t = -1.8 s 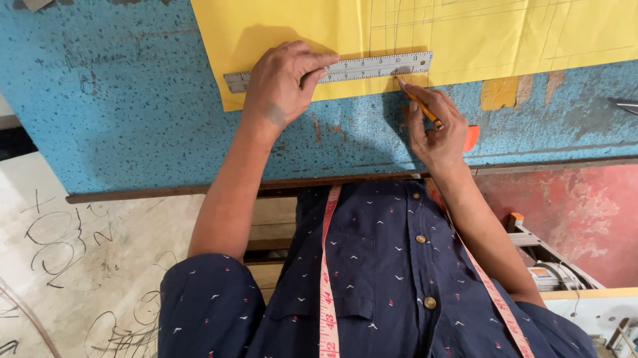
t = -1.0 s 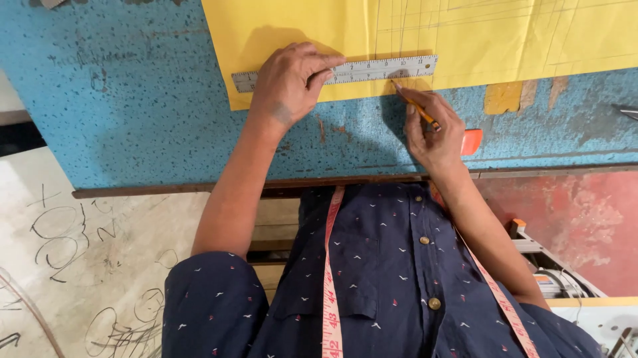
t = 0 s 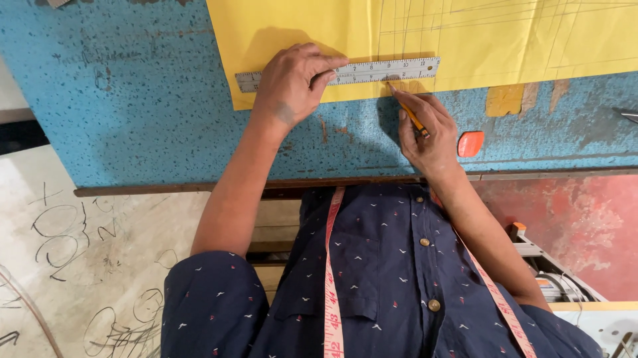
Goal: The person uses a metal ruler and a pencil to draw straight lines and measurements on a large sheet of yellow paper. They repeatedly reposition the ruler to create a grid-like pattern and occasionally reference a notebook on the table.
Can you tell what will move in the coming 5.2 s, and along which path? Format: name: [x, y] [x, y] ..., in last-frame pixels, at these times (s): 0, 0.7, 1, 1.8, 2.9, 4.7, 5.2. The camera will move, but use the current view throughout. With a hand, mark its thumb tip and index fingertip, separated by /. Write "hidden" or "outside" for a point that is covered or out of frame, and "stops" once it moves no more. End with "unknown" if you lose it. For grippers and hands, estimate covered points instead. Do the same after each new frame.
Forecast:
short straight metal ruler: [338, 75] [337, 76] [338, 75] [338, 75] [338, 75] [333, 128] [333, 128]
yellow pencil: [410, 111] [412, 119] [414, 113] [423, 113] [421, 113] hidden hidden
left hand: [331, 74]/[344, 59] [331, 76]/[344, 61] [331, 75]/[344, 60] [331, 75]/[344, 61] [331, 75]/[345, 60] [365, 101]/[363, 71] [401, 85]/[393, 51]
right hand: [405, 109]/[396, 94] [406, 112]/[396, 103] [409, 110]/[401, 95] [419, 115]/[413, 96] [416, 112]/[410, 93] outside unknown

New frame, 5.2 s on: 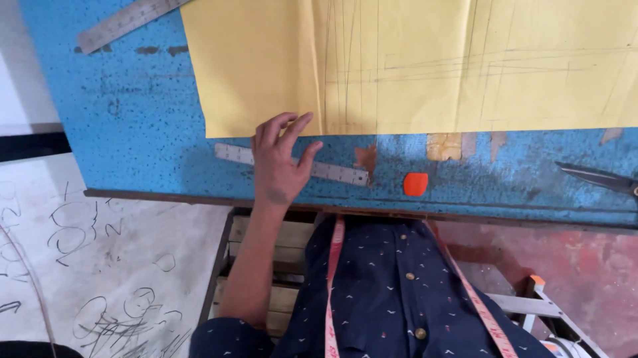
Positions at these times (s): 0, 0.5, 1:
yellow pencil: hidden [393, 210] [341, 220]
long curved metal ruler: hidden [360, 130] [322, 127]
left hand: [321, 141]/[311, 113] [349, 102]/[342, 65] [320, 121]/[311, 85]

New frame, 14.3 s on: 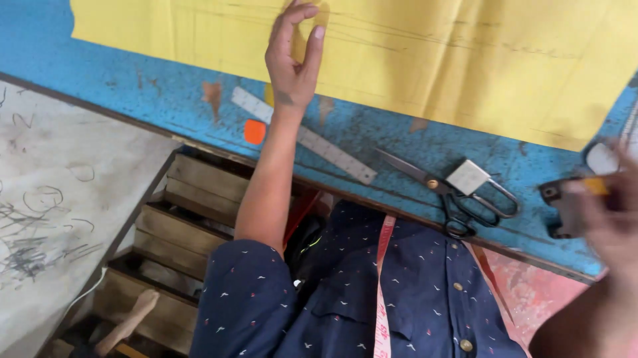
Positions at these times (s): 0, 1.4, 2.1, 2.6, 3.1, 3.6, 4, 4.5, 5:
short straight metal ruler: [304, 136] [299, 137] [307, 124] [348, 112] [413, 92] [505, 108] [523, 110] [527, 116] [529, 118]
yellow pencil: [596, 186] [456, 174] [472, 166] [454, 172] [460, 154] [495, 178] [477, 231] [563, 234] [582, 206]
black tailor's scissors: [433, 185] [449, 166] [470, 156] [447, 159] [388, 159] stops
silver padlock: [478, 185] [478, 185] [478, 185] [478, 185] [478, 185] [499, 187] [503, 209] [508, 232] [508, 232]
dark notched metal plate: [560, 207] [560, 207] [560, 207] [560, 207] [560, 207] [560, 207] [560, 207] [546, 205] [546, 212]
left hand: [317, 30]/[315, 15] [282, 137]/[277, 107] [305, 130]/[312, 118] [341, 113]/[349, 108] [390, 124]/[394, 114] [504, 113]/[497, 110] [521, 115]/[517, 121] [533, 113]/[529, 115] [531, 117]/[526, 122]
right hand: [536, 188]/[568, 146] [442, 181]/[455, 167] [460, 168]/[477, 159] [446, 175]/[464, 160] [452, 169]/[466, 143] [485, 189]/[508, 180] [475, 237]/[489, 227] [555, 234]/[553, 222] [579, 207]/[571, 195]

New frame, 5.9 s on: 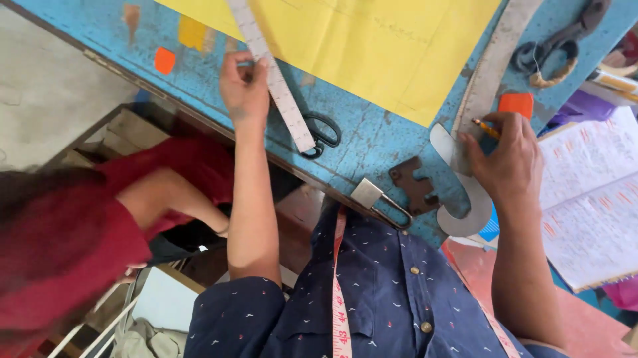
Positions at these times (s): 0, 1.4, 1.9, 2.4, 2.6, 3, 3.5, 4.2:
short straight metal ruler: [269, 68] [243, 64] stops
yellow pencil: [488, 129] [275, 30] outside [256, 7] [316, 95] [439, 149] [462, 83] hidden
large L-shaped metal square ruler: hidden hidden hidden outside [241, 10] [257, 25] [276, 42] [268, 33]
right hand: [462, 135]/[489, 122] [264, 42]/[274, 7] outside [253, 5]/outside [308, 86]/[315, 76] [439, 130]/[427, 122] [460, 68]/[445, 72] outside/[464, 12]

